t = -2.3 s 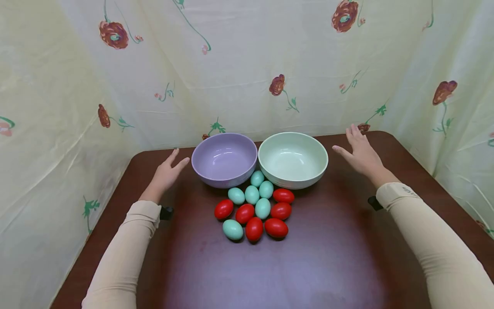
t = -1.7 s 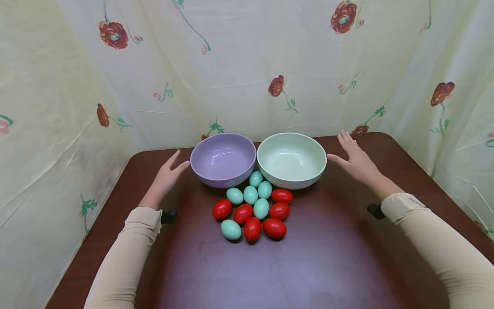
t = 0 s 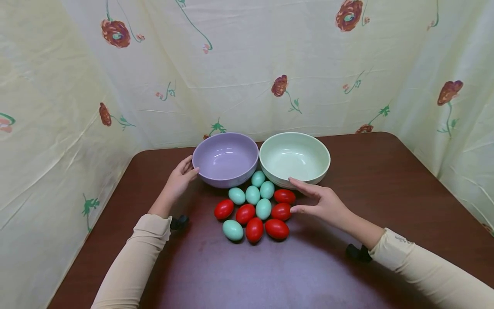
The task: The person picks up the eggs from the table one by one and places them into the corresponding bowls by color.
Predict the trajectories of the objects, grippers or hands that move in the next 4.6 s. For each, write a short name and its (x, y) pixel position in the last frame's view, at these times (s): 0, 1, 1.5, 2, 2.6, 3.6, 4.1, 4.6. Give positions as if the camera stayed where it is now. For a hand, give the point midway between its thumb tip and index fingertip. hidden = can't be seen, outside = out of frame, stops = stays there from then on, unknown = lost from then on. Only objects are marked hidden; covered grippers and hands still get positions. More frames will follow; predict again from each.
red egg: (277, 229) (277, 229) (277, 229) (277, 229) (277, 229) (275, 230) (275, 227) (275, 217)
right hand: (290, 197) (278, 217) (276, 226) (275, 226) (272, 230) (272, 231) (272, 228) (272, 217)

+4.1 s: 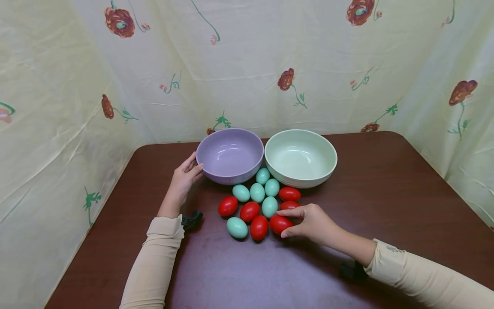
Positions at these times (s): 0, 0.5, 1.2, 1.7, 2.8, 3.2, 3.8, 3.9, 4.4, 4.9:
red egg: (281, 226) (281, 215) (286, 187) (285, 168) (288, 149) (289, 149) (288, 152) (288, 153) (287, 157) (286, 160)
right hand: (278, 226) (278, 215) (284, 185) (284, 167) (286, 145) (287, 144) (287, 148) (286, 149) (285, 154) (284, 156)

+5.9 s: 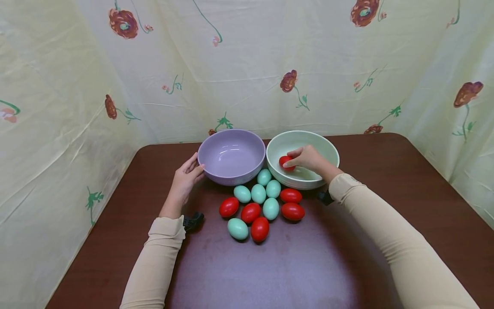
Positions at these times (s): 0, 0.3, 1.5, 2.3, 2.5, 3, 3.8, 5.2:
right hand: (285, 160) (287, 155) (294, 167) (293, 184) (294, 186) (295, 194) (295, 200) (288, 213)

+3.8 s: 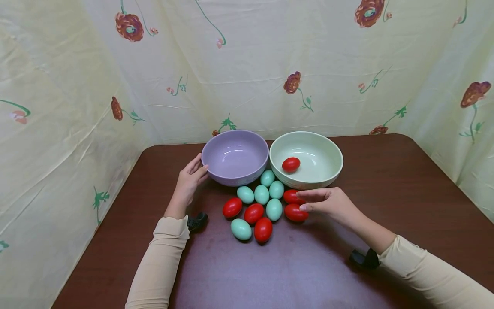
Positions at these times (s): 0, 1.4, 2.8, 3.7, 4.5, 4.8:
red egg: (296, 213) (292, 216) (295, 201) (294, 181) (299, 165) (301, 162)
right hand: (298, 202) (291, 214) (295, 198) (295, 178) (301, 160) (302, 157)

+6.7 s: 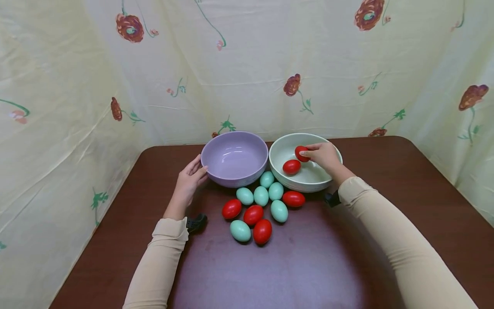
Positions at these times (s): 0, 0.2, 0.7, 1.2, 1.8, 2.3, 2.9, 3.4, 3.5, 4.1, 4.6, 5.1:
right hand: (303, 151) (303, 150) (302, 155) (300, 157) (301, 150) (290, 163) (276, 198) (268, 216) (267, 219) (262, 226) (261, 229) (262, 232)

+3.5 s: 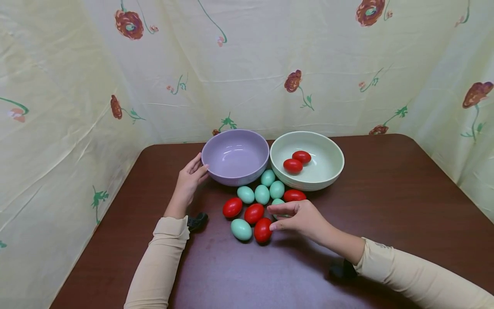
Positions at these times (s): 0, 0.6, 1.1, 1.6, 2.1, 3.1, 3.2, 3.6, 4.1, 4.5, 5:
red egg: (262, 230) (262, 230) (267, 231) (268, 234) (268, 234) (276, 213) (278, 209) (288, 184) (297, 165) (299, 160) (303, 160)
right hand: (268, 217) (263, 225) (262, 228) (263, 231) (263, 232) (275, 207) (277, 204) (288, 178) (297, 159) (300, 154) (305, 154)

